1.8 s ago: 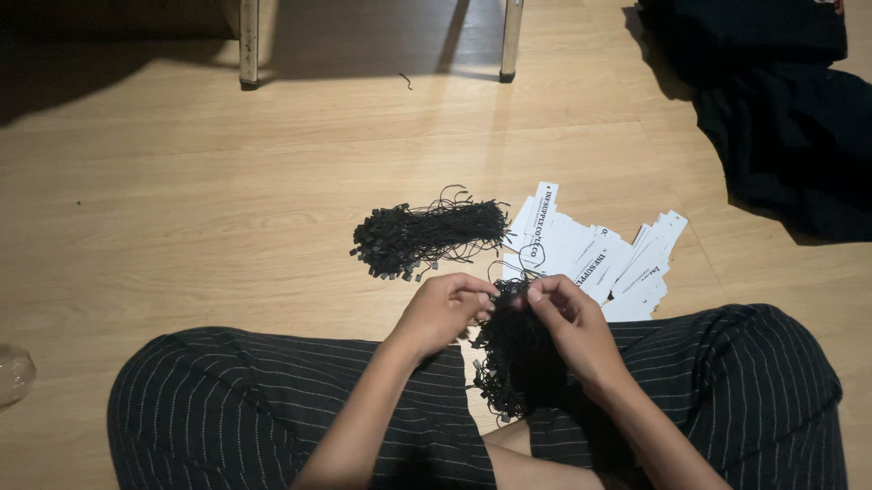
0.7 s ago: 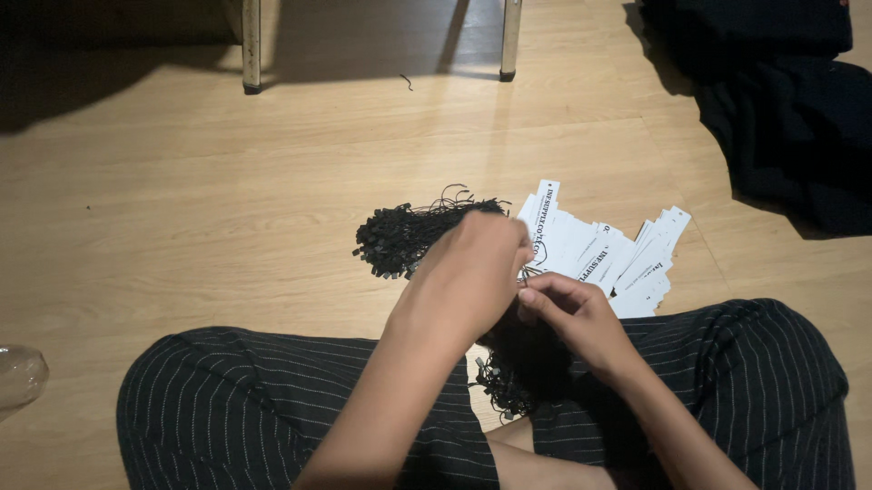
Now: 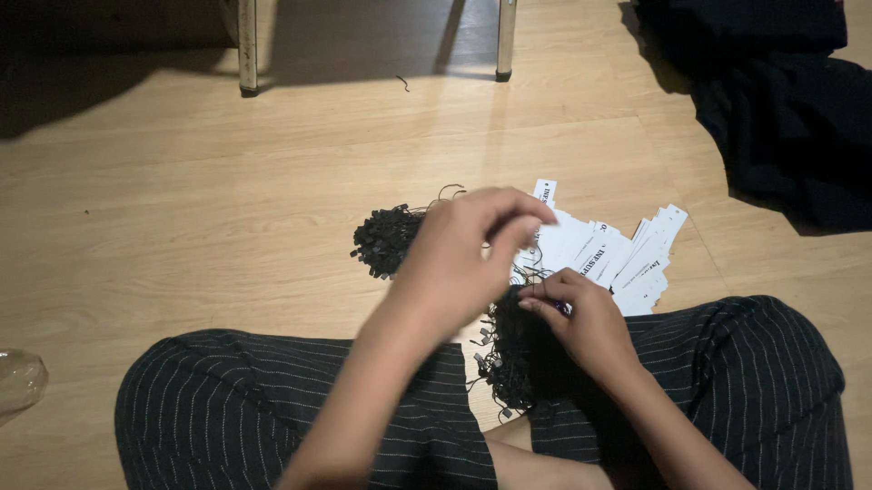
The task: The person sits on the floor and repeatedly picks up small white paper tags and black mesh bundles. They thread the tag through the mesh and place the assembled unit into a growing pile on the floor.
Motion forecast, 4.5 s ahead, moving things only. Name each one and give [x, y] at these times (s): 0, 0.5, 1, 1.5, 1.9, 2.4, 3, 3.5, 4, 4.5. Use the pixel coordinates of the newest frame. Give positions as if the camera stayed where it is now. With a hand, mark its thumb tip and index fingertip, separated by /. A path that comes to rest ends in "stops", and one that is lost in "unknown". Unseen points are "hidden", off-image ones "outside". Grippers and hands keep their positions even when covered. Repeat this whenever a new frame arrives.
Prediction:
black tag string with plastic lock: [538, 256] [538, 256] [526, 252] [517, 265] [486, 234] [449, 207] hidden hidden hidden hidden
black tag string with plastic lock: hidden hidden hidden hidden hidden hidden hidden hidden [516, 286] [543, 277]
left hand: [532, 220]/[551, 217] [541, 216]/[558, 214] [516, 202]/[536, 197] [503, 229]/[520, 238] [433, 222]/[444, 218] [385, 223]/[393, 213] [455, 306]/[455, 291] [486, 331]/[479, 329] [502, 287]/[497, 284] [547, 279]/[548, 271]
right hand: [524, 300]/[521, 295] [533, 310]/[526, 301] [530, 309]/[534, 303] [503, 304]/[524, 210] [538, 243]/[521, 268] [508, 202]/[512, 206] [486, 319]/[481, 319] [502, 339]/[498, 340] [536, 279]/[530, 283] [555, 258]/[523, 258]

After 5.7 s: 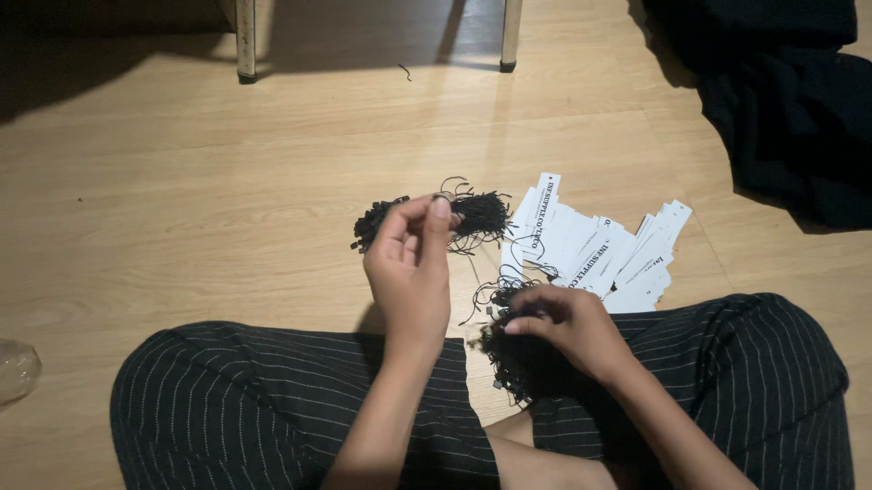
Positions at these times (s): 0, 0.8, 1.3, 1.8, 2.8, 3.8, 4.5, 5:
black tag string with plastic lock: [474, 255] [465, 252] [471, 249] [472, 247] [490, 259] [500, 255] [509, 260] [475, 236]
left hand: [444, 206]/[446, 203] [416, 206]/[415, 203] [432, 208]/[434, 204] [426, 202]/[427, 201] [475, 219]/[479, 220] [485, 213]/[495, 213] [495, 269]/[492, 278] [416, 216]/[419, 211]
right hand: [508, 322]/[508, 304] [521, 312]/[517, 304] [515, 319]/[521, 307] [530, 307]/[529, 300] [534, 330]/[522, 329] [496, 324]/[486, 311] [524, 254]/[503, 190] [536, 252]/[525, 272]

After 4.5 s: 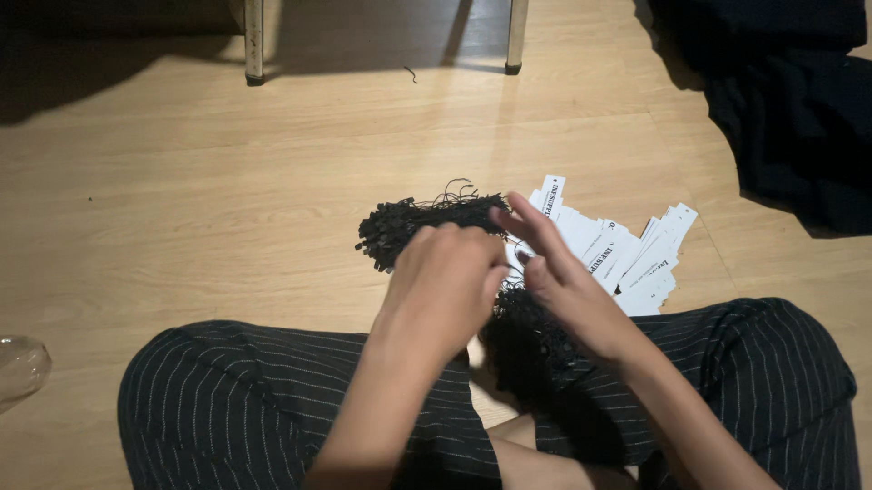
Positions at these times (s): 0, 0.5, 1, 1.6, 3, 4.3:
black tag string with plastic lock: [512, 261] [479, 237] [455, 203] hidden hidden hidden
left hand: [499, 271]/[495, 280] [420, 217]/[423, 212] [386, 220]/[386, 212] [381, 219]/[388, 230] [498, 308]/[496, 308] [506, 298]/[506, 296]
right hand: [527, 257]/[507, 191] [540, 253]/[529, 273] [523, 192]/[525, 195] [483, 278]/[477, 273] [515, 320]/[509, 309] [514, 291]/[507, 296]

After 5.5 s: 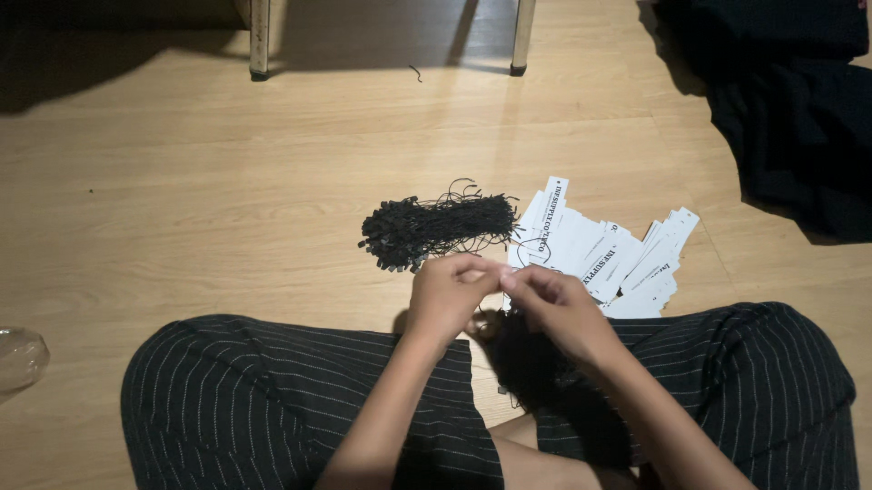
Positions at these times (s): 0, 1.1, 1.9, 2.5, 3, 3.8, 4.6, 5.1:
tangled clump of black tag strings: [529, 346] [543, 335] [528, 350] [532, 352] [531, 354] [529, 348] [531, 341] [532, 340]
black tag string with plastic lock: hidden hidden [511, 284] [511, 290] [507, 297] [513, 294] [480, 270] [472, 237]
left hand: [501, 280]/[502, 270] [499, 336]/[516, 328] [507, 294]/[511, 275] [501, 303]/[517, 255] [506, 311]/[528, 257] [505, 295]/[512, 305] [445, 210]/[459, 215] [387, 213]/[391, 215]
right hand: [507, 283]/[502, 294] [541, 210]/[540, 215] [517, 288]/[506, 304] [511, 293]/[516, 311] [510, 295]/[502, 299] [505, 309]/[505, 288] [502, 324]/[496, 335] [553, 258]/[544, 262]

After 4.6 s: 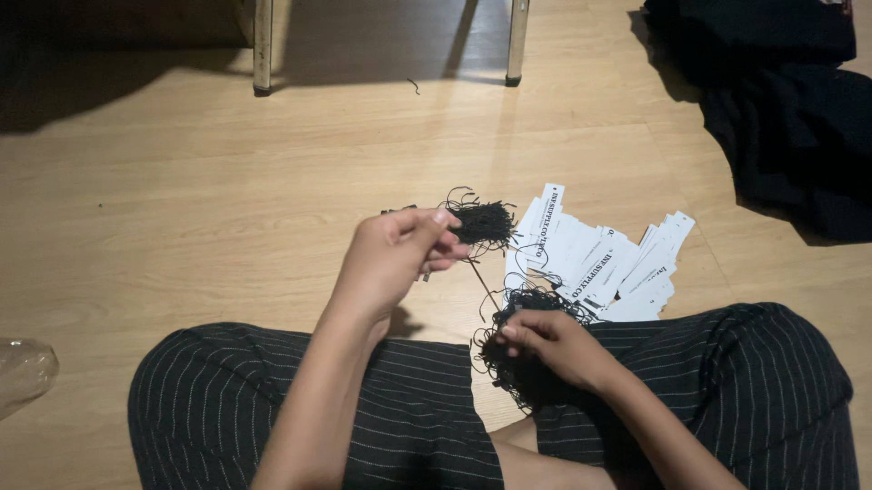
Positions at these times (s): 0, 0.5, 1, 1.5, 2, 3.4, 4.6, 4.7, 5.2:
black tag string with plastic lock: [477, 275] [470, 243] [460, 202] hidden hidden hidden hidden hidden hidden
black tag string with plastic lock: hidden hidden hidden hidden hidden [510, 303] [519, 279] stops
left hand: [442, 217]/[456, 222] [386, 221]/[390, 223] [393, 213]/[387, 218] [403, 228]/[420, 233] [522, 315]/[530, 288] [504, 326]/[510, 322] [518, 252]/[525, 259] [513, 250]/[520, 259] [519, 245]/[518, 259]
right hand: [501, 329]/[496, 340] [550, 263]/[542, 267] [524, 195]/[530, 186] [541, 275]/[539, 267] [546, 284]/[547, 272] [518, 302]/[513, 301] [540, 253]/[536, 237] [536, 255]/[531, 239] [533, 251]/[524, 236]

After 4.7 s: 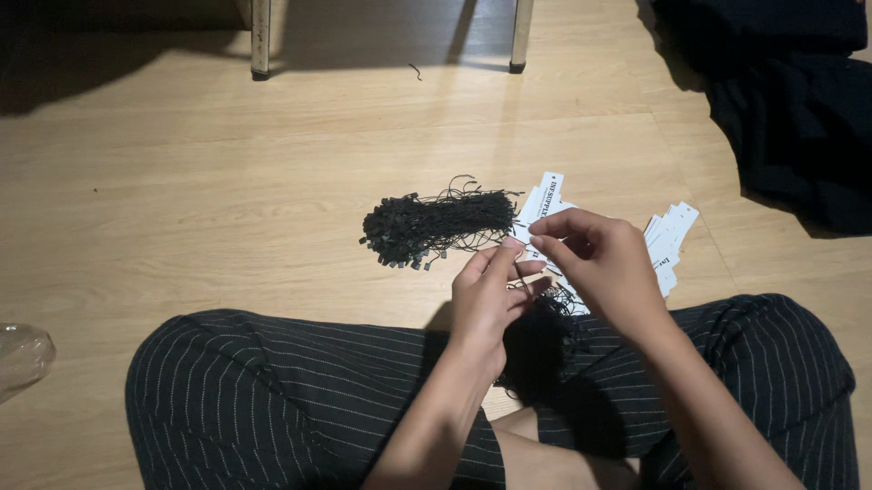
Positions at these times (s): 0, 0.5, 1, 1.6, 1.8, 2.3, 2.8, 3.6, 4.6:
black tag string with plastic lock: [520, 269] [523, 266] [501, 263] [531, 236] [488, 209] [466, 209] [449, 197] hidden hidden
left hand: [516, 239]/[522, 248] [522, 233]/[520, 248] [474, 214]/[498, 222] [543, 190]/[564, 198] [461, 152]/[480, 151] [401, 212]/[407, 221] [391, 207]/[372, 215] [502, 293]/[496, 289] [492, 255]/[489, 281]
right hand: [539, 244]/[534, 228] [536, 240]/[527, 224] [516, 282]/[510, 264] [506, 256]/[498, 256] [524, 246]/[509, 276] [522, 205]/[531, 211] [505, 190]/[519, 179] [515, 293]/[512, 290] [541, 287]/[549, 277]

